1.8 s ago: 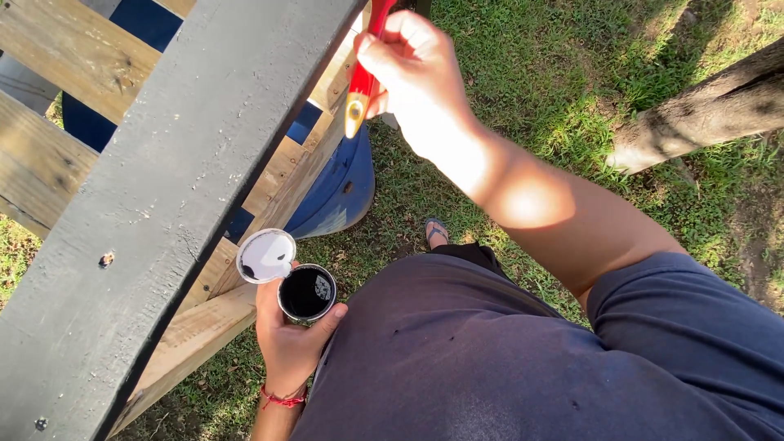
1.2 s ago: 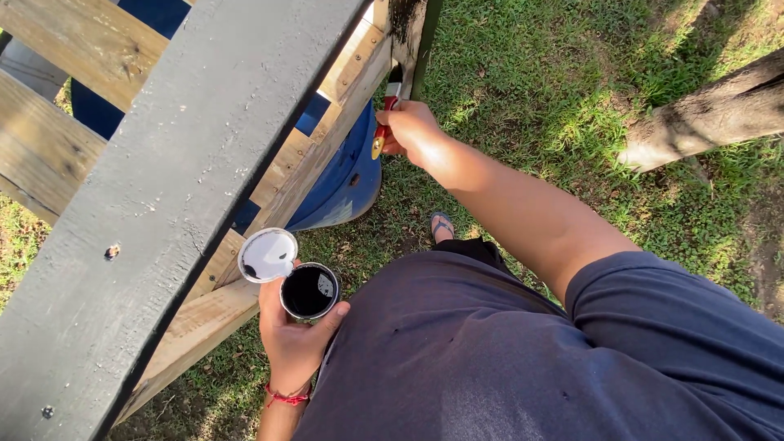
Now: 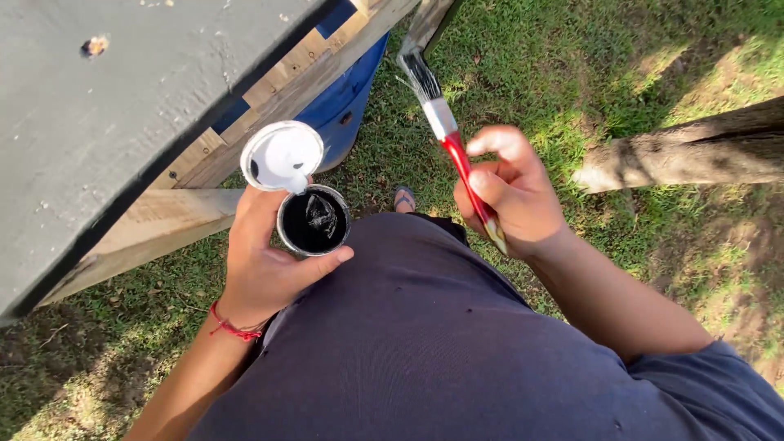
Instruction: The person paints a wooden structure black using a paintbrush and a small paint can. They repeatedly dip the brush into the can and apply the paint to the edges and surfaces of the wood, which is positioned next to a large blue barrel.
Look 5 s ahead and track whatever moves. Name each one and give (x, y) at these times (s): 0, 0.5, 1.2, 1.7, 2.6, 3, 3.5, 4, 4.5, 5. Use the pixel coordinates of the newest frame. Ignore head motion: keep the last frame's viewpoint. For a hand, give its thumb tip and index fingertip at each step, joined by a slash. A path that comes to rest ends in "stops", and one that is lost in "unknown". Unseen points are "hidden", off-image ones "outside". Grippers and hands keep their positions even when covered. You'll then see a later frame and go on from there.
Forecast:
red-handled paintbrush: (453, 146) (561, 388) (411, 343) (417, 334) (488, 210) (564, 98) (540, 52) (471, 94) (408, 83) (402, 75)
small paint can with white flip lid: (312, 222) (320, 290) (340, 311) (341, 303) (375, 218) (424, 109) (387, 99) (335, 141) (336, 146) (316, 165)
left hand: (349, 252)/(303, 190) (349, 299)/(316, 265) (361, 300)/(335, 262) (362, 292)/(333, 260) (402, 250)/(368, 176) (452, 146)/(419, 74) (423, 123)/(374, 68) (371, 172)/(324, 123) (367, 165)/(340, 134) (351, 183)/(317, 152)
right hand: (475, 184)/(462, 162) outside/(604, 419) (404, 346)/(412, 323) (412, 332)/(421, 314) (538, 189)/(514, 210) (633, 82)/(589, 87) (613, 59)/(574, 47) (488, 141)/(487, 107) (401, 103)/(391, 106) (388, 87)/(390, 90)

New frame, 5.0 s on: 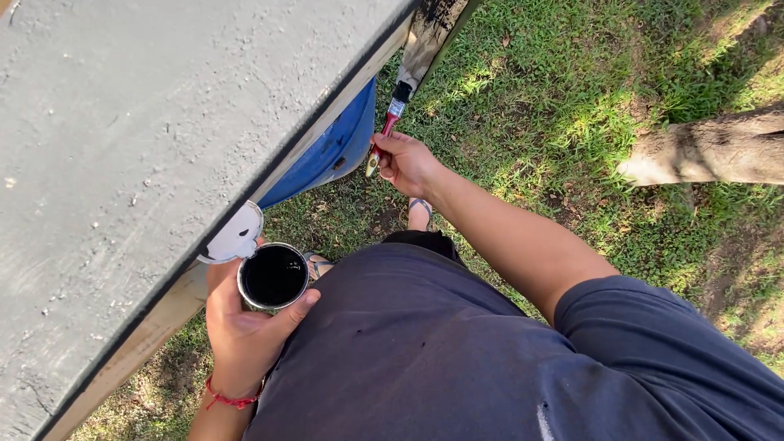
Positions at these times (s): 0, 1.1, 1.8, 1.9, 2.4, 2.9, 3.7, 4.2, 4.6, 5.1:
red-handled paintbrush: (390, 124) (395, 135) (409, 83) (410, 79) (403, 99) (412, 77) (398, 135) (418, 140) (432, 145) (435, 151)
small paint can with white flip lid: (273, 277) (279, 281) (273, 287) (274, 286) (276, 289) (271, 288) (263, 302) (262, 331) (269, 357) (265, 378)
left hand: (313, 293)/(276, 258) (320, 296)/(276, 262) (313, 302)/(265, 263) (313, 301)/(263, 261) (315, 302)/(264, 262) (310, 302)/(259, 262) (300, 314)/(252, 287) (292, 338)/(249, 318) (298, 357)/(252, 345) (295, 372)/(248, 374)
right hand: (375, 138)/(376, 142) (380, 145)/(384, 151) (388, 100)/(390, 106) (385, 108)/(387, 114) (386, 114)/(388, 121) (390, 101)/(388, 109) (389, 158)/(392, 162) (418, 163)/(423, 165) (438, 165)/(443, 169) (439, 172)/(444, 177)

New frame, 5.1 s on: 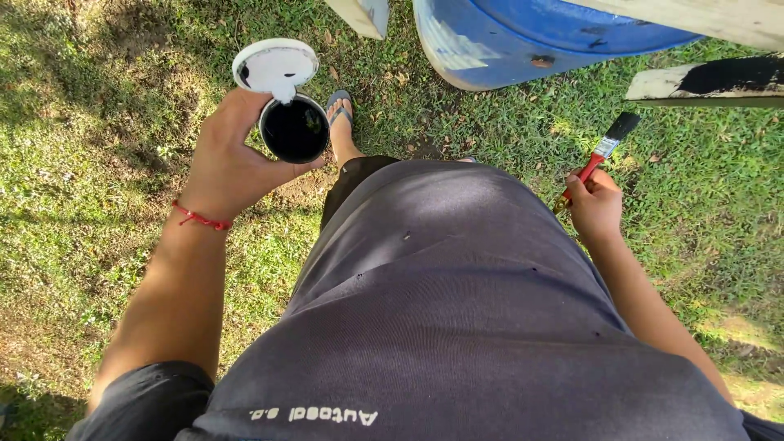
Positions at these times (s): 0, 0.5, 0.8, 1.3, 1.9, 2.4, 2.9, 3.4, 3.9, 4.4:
red-handled paintbrush: (595, 159) (618, 157) (620, 126) (686, 103) (685, 115) (703, 103) (749, 101) outside outside (740, 117)
small paint can with white flip lid: (295, 130) (386, 132) (449, 112) (448, 69) (482, 61) (482, 76) (472, 68) (475, 62) (476, 54) (477, 61)
left hand: (321, 161)/(288, 107) (410, 184)/(408, 116) (446, 170)/(468, 99) (437, 137)/(484, 47) (466, 130)/(536, 28) (458, 142)/(538, 49) (448, 134)/(536, 42) (451, 131)/(531, 43) (449, 121)/(540, 23) (457, 130)/(549, 29)
right hand: (571, 177)/(569, 184) (620, 158)/(595, 156) (628, 125)/(608, 117) (694, 102)/(679, 91) (691, 117)/(676, 107) (708, 104)/(696, 100) (749, 99)/(732, 87) (777, 94)/(735, 91) outside (753, 112)/(722, 117)

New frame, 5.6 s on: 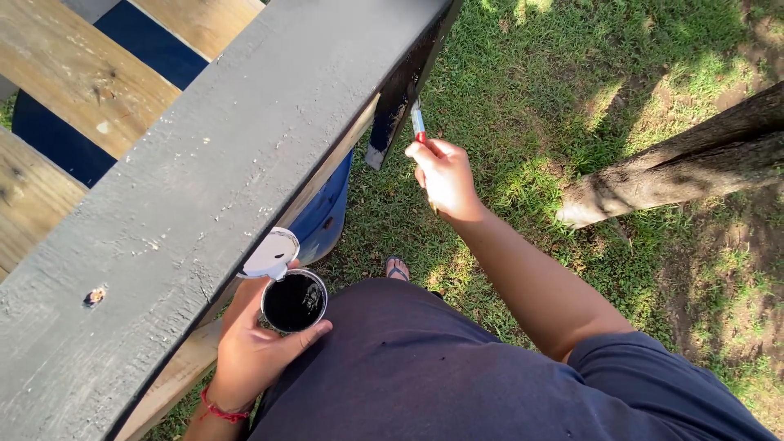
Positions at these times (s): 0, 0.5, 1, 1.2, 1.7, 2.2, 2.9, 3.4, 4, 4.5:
red-handled paintbrush: (423, 141) (424, 141) (430, 123) (458, 118) (407, 125) (381, 178) (410, 130) (382, 178) (372, 167) (376, 186)
small paint can with white flip lid: (294, 301) (297, 298) (295, 297) (297, 298) (298, 301) (286, 317) (294, 315) (304, 317) (324, 299) (323, 302)
left hand: (324, 322)/(295, 267) (327, 320)/(296, 266) (328, 318)/(297, 267) (329, 321)/(295, 265) (331, 321)/(296, 271) (322, 331)/(288, 292) (332, 328)/(296, 287) (341, 331)/(304, 300) (358, 313)/(320, 276) (356, 314)/(318, 275)
right hand: (411, 146)/(416, 159) (415, 144)/(419, 159) (420, 131)/(423, 144) (444, 126)/(442, 145) (407, 127)/(393, 139) (380, 171)/(374, 187) (405, 136)/(395, 147) (380, 178)/(373, 191) (369, 170)/(363, 179) (372, 190)/(375, 198)

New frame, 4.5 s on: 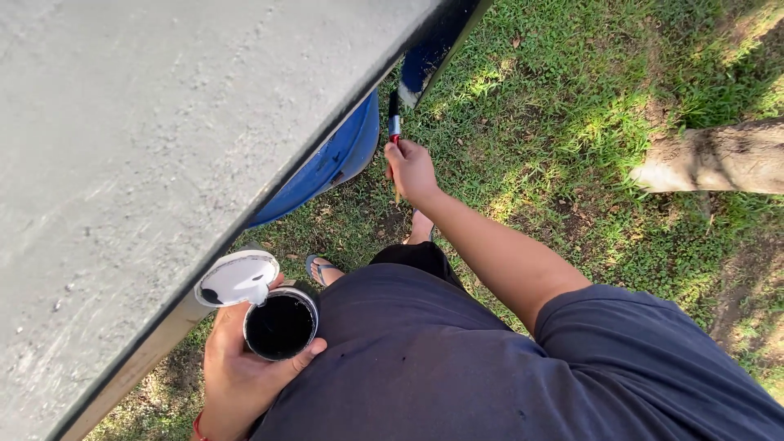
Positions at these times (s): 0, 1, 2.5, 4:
red-handled paintbrush: (396, 143) (413, 154) hidden (407, 219)
small paint can with white flip lid: (281, 323) (262, 326) (266, 340) (271, 337)
left hand: (319, 342)/(281, 288) (303, 347)/(271, 310) (300, 360)/(273, 350) (307, 360)/(267, 311)
right hand: (390, 147)/(392, 160) (409, 158)/(409, 174) (395, 136)/(381, 140) (408, 227)/(401, 246)

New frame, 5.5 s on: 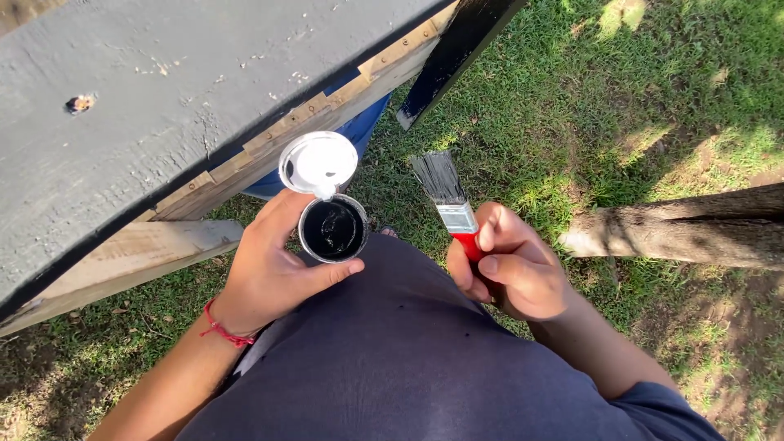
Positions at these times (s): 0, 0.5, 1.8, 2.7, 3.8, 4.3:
red-handled paintbrush: (467, 239) (439, 139) (456, 115) (489, 105) (455, 129) (453, 123)
small paint can with white flip lid: (332, 229) (323, 225) (310, 225) (294, 228) (296, 224) (302, 220)
left hand: (360, 263)/(339, 202) (352, 256)/(329, 202) (338, 254)/(312, 205) (319, 261)/(298, 205) (317, 257)/(301, 214) (322, 252)/(314, 220)
right hand: (482, 263)/(478, 243) (429, 149)/(428, 157) (456, 119)/(441, 122) (486, 109)/(487, 127) (450, 135)/(442, 144) (455, 120)/(444, 131)

